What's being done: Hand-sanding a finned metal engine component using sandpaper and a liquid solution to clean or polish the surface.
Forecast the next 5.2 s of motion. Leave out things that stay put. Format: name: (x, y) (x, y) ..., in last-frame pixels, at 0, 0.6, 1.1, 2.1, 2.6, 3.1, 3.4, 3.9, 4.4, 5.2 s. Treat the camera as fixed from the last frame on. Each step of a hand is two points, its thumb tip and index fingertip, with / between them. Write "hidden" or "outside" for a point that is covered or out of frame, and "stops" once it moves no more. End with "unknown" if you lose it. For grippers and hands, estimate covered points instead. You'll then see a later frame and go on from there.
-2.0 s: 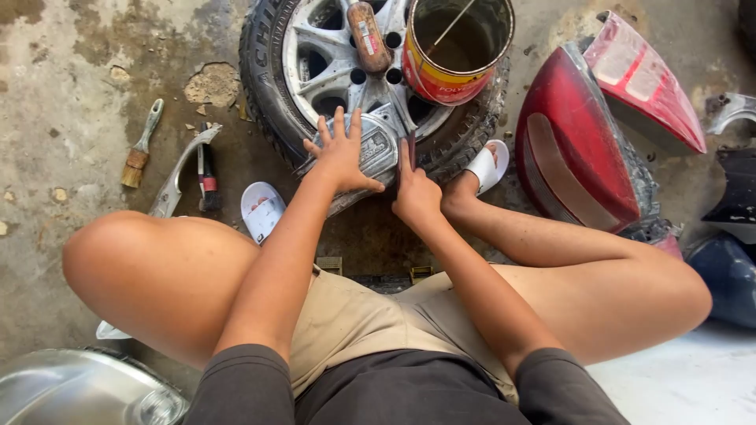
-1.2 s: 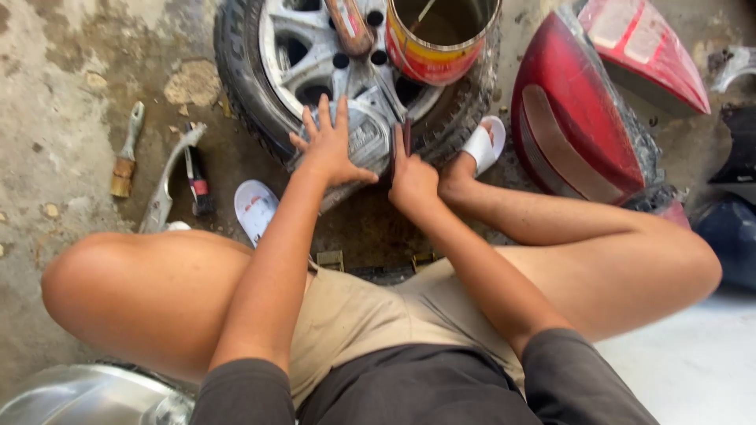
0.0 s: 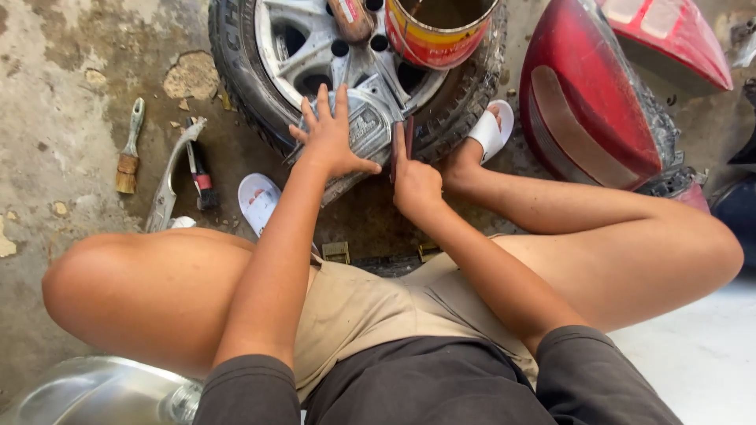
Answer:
finned silver metal engine part: (352, 136) (351, 132) (350, 134) (352, 136) (348, 138) (352, 147) (349, 142) (344, 140) (343, 140) (340, 151)
folded dark red sandpaper: (405, 136) (401, 138) (397, 132) (400, 130) (404, 129) (432, 120) (409, 134) (402, 138) (397, 139) (412, 135)
left hand: (375, 169)/(343, 84) (375, 166)/(340, 82) (375, 167)/(340, 85) (376, 167)/(341, 85) (373, 163)/(338, 90) (358, 180)/(353, 103) (350, 172)/(344, 99) (345, 173)/(331, 86) (364, 143)/(330, 86) (387, 147)/(356, 105)
right hand: (399, 176)/(403, 124) (398, 186)/(398, 122) (395, 175)/(395, 117) (397, 173)/(400, 109) (410, 126)/(400, 131) (427, 128)/(424, 145) (401, 137)/(392, 143) (396, 138)/(386, 125) (390, 143)/(383, 129) (403, 160)/(408, 134)

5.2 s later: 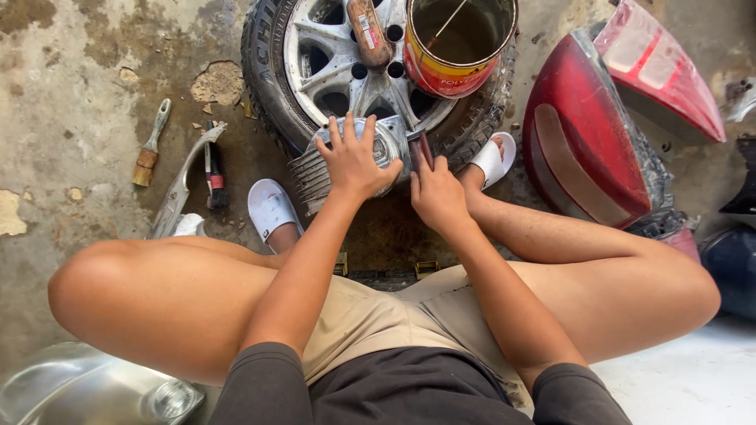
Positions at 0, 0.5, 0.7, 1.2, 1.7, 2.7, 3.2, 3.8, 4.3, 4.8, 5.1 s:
folded dark red sandpaper: (423, 151) (409, 141) (406, 133) (416, 144) (425, 150) (424, 145) (420, 135) (417, 131) (423, 137) (425, 136) (427, 128)
left hand: (398, 160)/(372, 117) (391, 149)/(384, 120) (384, 146)/(380, 111) (384, 144)/(372, 106) (386, 143)/(377, 107) (390, 139)/(381, 108) stops
right hand: (412, 174)/(419, 151) (395, 205)/(404, 128) (410, 206)/(399, 125) (428, 174)/(406, 139) (439, 190)/(419, 144) (431, 168)/(418, 139) (430, 156)/(412, 132) (421, 151)/(414, 128) (433, 159)/(417, 134) (431, 161)/(420, 125) (437, 155)/(425, 127)

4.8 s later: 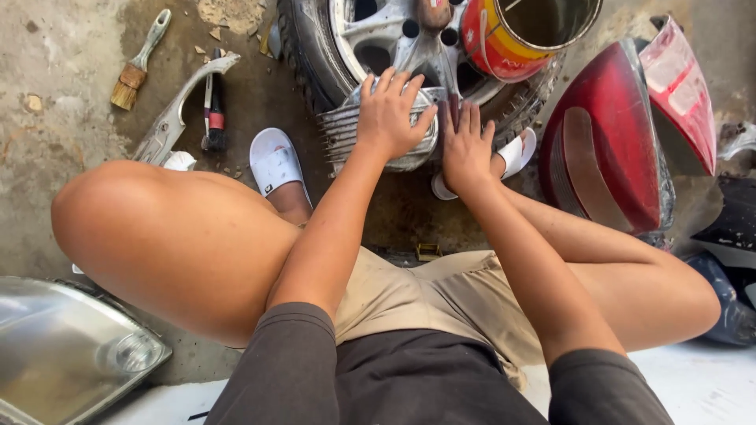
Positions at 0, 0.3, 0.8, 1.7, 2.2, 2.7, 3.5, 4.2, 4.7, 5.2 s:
folded dark red sandpaper: (451, 114) (451, 107) (445, 111) (443, 120) (439, 138) (437, 136) (442, 133) (441, 122) (447, 131) (442, 99)
right hand: (450, 141)/(450, 102) (454, 137)/(448, 106) (450, 139)/(445, 107) (445, 147)/(440, 117) (438, 168)/(436, 133) (420, 190)/(437, 131) (438, 170)/(438, 126) (439, 173)/(440, 118) (444, 170)/(447, 124) (441, 124)/(438, 97)

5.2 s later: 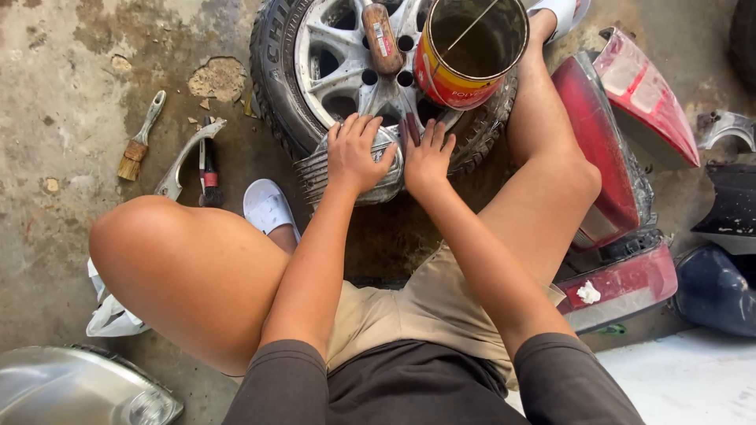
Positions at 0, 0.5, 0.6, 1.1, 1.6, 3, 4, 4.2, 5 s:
folded dark red sandpaper: (411, 131) (411, 137) (417, 157) (416, 144) (414, 139) (400, 130) (407, 123) (402, 135) (410, 126)
right hand: (413, 153)/(407, 129) (418, 163)/(408, 134) (424, 184)/(413, 153) (420, 169)/(411, 143) (420, 164)/(409, 134) (401, 147)/(394, 129) (411, 144)/(401, 121) (414, 152)/(397, 129) (420, 146)/(401, 122)

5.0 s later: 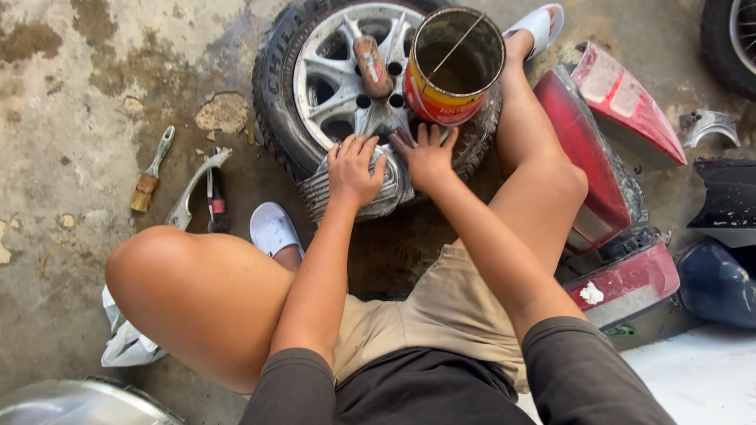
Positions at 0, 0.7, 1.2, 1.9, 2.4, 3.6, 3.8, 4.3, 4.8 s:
folded dark red sandpaper: (403, 141) (416, 193) (415, 190) (413, 191) (413, 193) (417, 191) (419, 169) (416, 191) (419, 184)
right hand: (414, 159)/(394, 138) (419, 213)/(410, 185) (417, 208)/(411, 180) (415, 207)/(417, 174) (409, 219)/(422, 172) (418, 204)/(417, 178) (422, 177)/(415, 153) (418, 206)/(419, 175) (420, 200)/(420, 171)

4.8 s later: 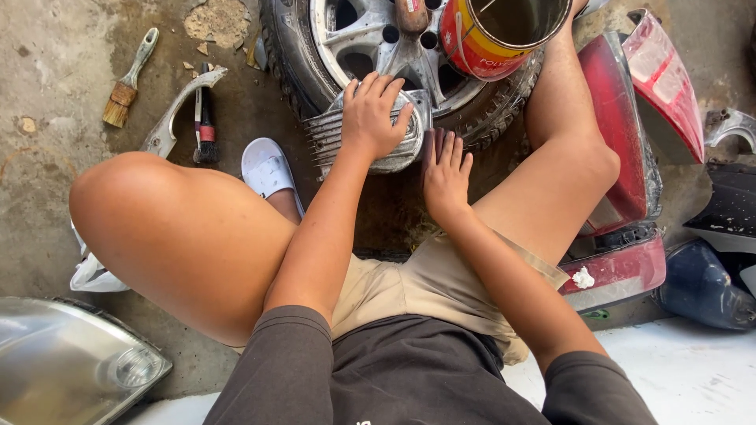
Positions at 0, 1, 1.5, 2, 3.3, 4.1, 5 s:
folded dark red sandpaper: (432, 146) (464, 120) (475, 113) (481, 119) (446, 114) (442, 97) (452, 92)
right hand: (430, 164)/(436, 132) (456, 129)/(460, 108) (452, 123)/(451, 112) (472, 112)/(469, 138) (442, 144)/(433, 124) (447, 134)/(436, 107) (447, 108)/(462, 103)

